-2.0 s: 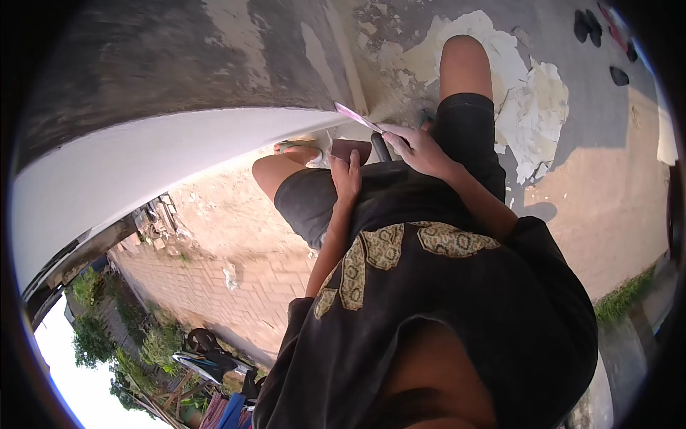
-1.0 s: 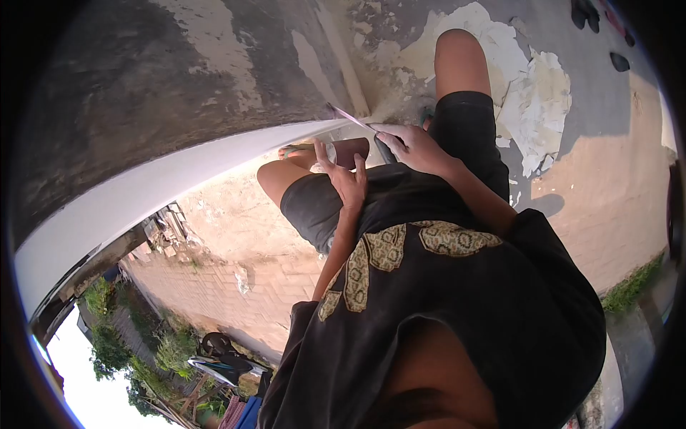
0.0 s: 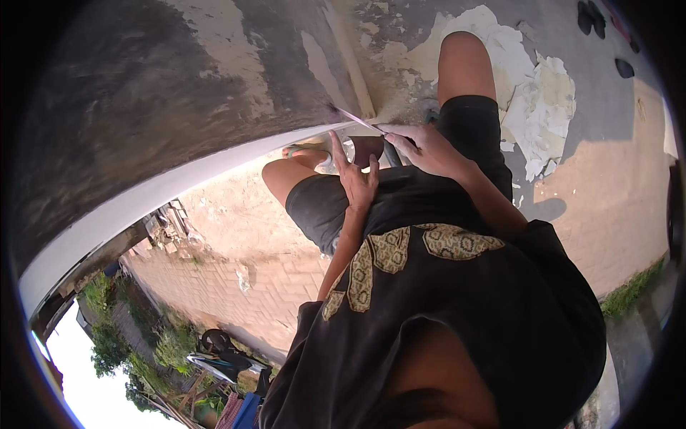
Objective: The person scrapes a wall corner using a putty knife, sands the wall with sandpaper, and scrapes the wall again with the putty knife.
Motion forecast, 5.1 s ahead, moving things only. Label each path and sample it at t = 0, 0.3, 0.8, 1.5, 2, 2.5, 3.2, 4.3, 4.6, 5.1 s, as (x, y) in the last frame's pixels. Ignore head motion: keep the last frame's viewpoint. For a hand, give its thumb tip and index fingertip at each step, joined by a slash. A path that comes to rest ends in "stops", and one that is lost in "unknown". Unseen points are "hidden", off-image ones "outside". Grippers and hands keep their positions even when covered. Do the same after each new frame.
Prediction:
pink-stained putty knife: (375, 129) (374, 129) (374, 126) (375, 122) (363, 121) (360, 110) (359, 106) (412, 104) (415, 105) (410, 100)
maroon sandpaper sheet: (367, 150) (367, 150) (366, 150) (368, 151) (363, 154) (368, 154) (370, 151) (369, 154) (368, 153) (369, 134)
left hand: (372, 158)/(364, 144) (372, 158)/(364, 145) (374, 156)/(364, 144) (376, 157)/(363, 143) (371, 159)/(359, 148) (374, 160)/(363, 149) (376, 158)/(366, 148) (371, 159)/(359, 151) (374, 158)/(359, 147) (379, 145)/(360, 132)
right hand: (390, 138)/(380, 126) (391, 139)/(380, 128) (390, 137)/(380, 125) (387, 129)/(378, 119) (368, 123)/(360, 114) (364, 113)/(361, 123) (359, 106)/(359, 115) (489, 98)/(360, 115) (473, 98)/(357, 119) (393, 101)/(400, 113)

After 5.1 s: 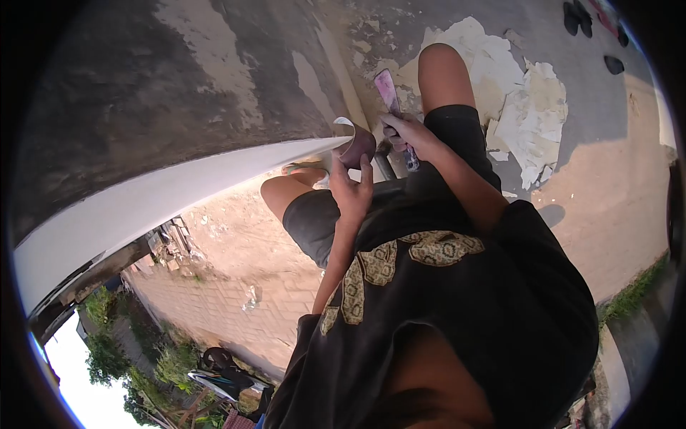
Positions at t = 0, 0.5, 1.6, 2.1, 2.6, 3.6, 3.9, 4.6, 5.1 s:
pink-stained putty knife: (396, 112) (374, 114) (331, 100) stops
maroon sandpaper sheet: (357, 145) (339, 172) (242, 179) stops
left hand: (366, 155)/(349, 144) (345, 180)/(336, 171) (256, 152)/(178, 187) (260, 157)/(180, 186) (260, 157)/(180, 189) (261, 156)/(181, 188) (261, 155)/(182, 188) (259, 155)/(180, 188) (263, 150)/(183, 186)
right hand: (380, 113)/(387, 125) (374, 106)/(367, 118) (329, 101)/(337, 112) (330, 92)/(335, 99) (325, 91)/(354, 110) (325, 91)/(348, 108) (325, 87)/(344, 108) (326, 94)/(333, 111) (333, 95)/(339, 108)

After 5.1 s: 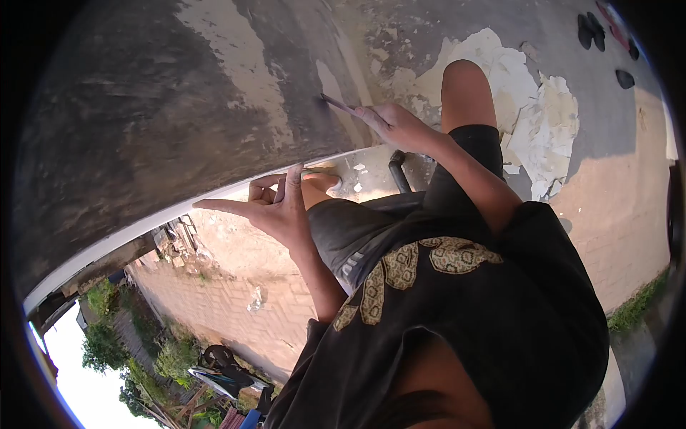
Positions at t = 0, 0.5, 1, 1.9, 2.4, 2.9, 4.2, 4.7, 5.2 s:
pink-stained putty knife: (360, 114) (359, 113) (356, 112) (360, 110) (358, 104) (358, 105) (401, 129) (402, 130) (378, 152)
maroon sandpaper sheet: (268, 195) (269, 193) (268, 194) (269, 192) (269, 192) (269, 192) (357, 187) (397, 174) (411, 183)
left hand: (290, 168)/(205, 201) (285, 170)/(202, 200) (289, 167)/(205, 198) (290, 168)/(205, 198) (290, 168)/(205, 199) (291, 167)/(205, 198) (371, 175)/(361, 176) (424, 171)/(414, 165) (417, 177)/(406, 175)
right hand: (359, 112)/(363, 124) (358, 109)/(376, 132) (357, 111)/(358, 120) (360, 109)/(374, 126) (355, 105)/(355, 111) (355, 104)/(369, 120) (394, 115)/(387, 116) (413, 129)/(388, 132) (418, 199)/(398, 180)

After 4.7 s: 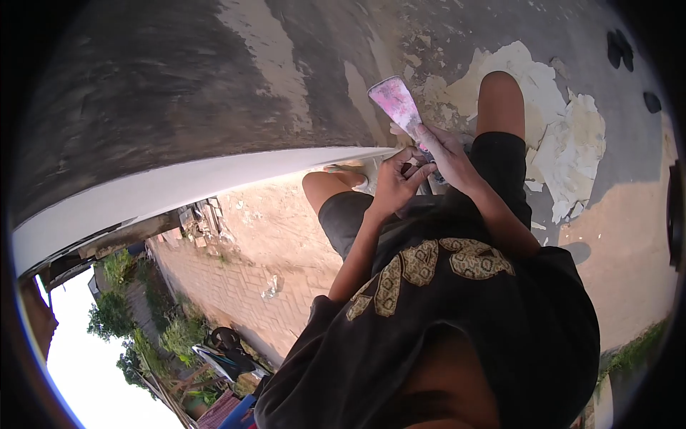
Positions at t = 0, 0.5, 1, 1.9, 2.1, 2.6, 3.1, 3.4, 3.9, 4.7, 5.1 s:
pink-stained putty knife: (412, 128) (387, 146) (323, 187) (148, 259) (150, 258) (137, 256) (139, 256) (140, 255) (143, 255) (145, 252) (146, 249)
maroon sandpaper sheet: (407, 169) (419, 178) (426, 189) (321, 123) (253, 105) (324, 119) (345, 125) (303, 105) (334, 113) (312, 119) (292, 80)
left hand: (433, 169)/(424, 163) (422, 171)/(412, 169) (367, 206)/(356, 185) (149, 227)/(139, 239) (150, 227)/(141, 240) (140, 217)/(137, 228) (143, 218)/(140, 229) (144, 216)/(139, 228) (144, 217)/(138, 231) (147, 219)/(141, 228) (150, 213)/(144, 231)
right hand: (421, 127)/(400, 129) (422, 193)/(408, 175) (428, 176)/(426, 175) (314, 198)/(316, 118) (268, 213)/(240, 107) (322, 199)/(311, 121) (348, 202)/(330, 136) (317, 202)/(287, 117) (342, 196)/(321, 126) (314, 204)/(302, 119) (286, 169)/(288, 84)

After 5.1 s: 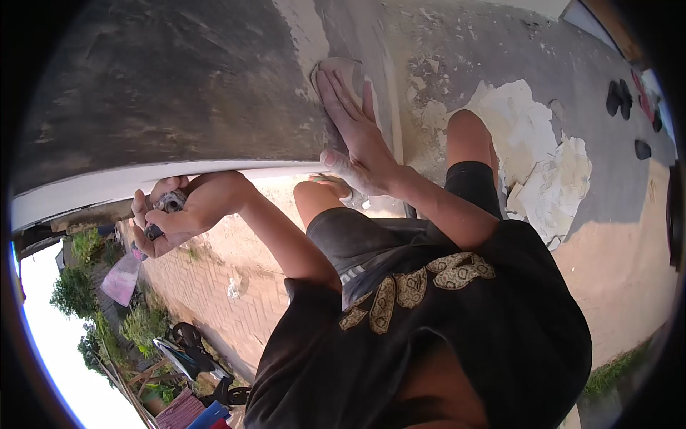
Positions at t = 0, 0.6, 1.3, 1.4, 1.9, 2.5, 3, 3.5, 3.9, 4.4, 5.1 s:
maroon sandpaper sheet: (340, 88) (362, 115) (322, 96) (315, 134) (324, 130) (325, 119) (312, 119) (304, 114) (322, 125) (324, 123) (289, 110)
left hand: (146, 210)/(135, 230) (143, 213)/(132, 227) (145, 211)/(135, 223) (143, 215)/(134, 224) (143, 210)/(136, 212) (142, 208)/(135, 219) stops
right hand: (319, 184)/(329, 91) (369, 112)/(359, 102) (321, 101)/(320, 47) (317, 157)/(301, 83) (324, 137)/(304, 85) (317, 117)/(311, 61) (313, 115)/(312, 58) (306, 106)/(314, 50) (315, 119)/(327, 70) (325, 116)/(334, 71) (287, 111)/(300, 49)

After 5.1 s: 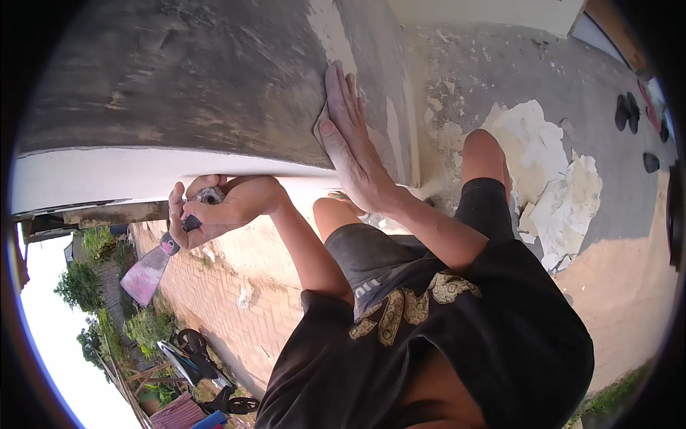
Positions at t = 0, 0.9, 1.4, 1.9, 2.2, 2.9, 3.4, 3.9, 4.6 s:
maroon sandpaper sheet: (325, 124) (332, 120) (308, 13) (360, 81) (361, 99) (362, 115) (355, 156) (365, 163) (385, 156)
right hand: (324, 125)/(334, 71) (339, 109)/(351, 66) (311, 0)/outside (362, 88)/(370, 62) (359, 102)/(363, 66) (368, 114)/(374, 83) (359, 157)/(369, 113) (373, 161)/(383, 130) (383, 155)/(392, 133)

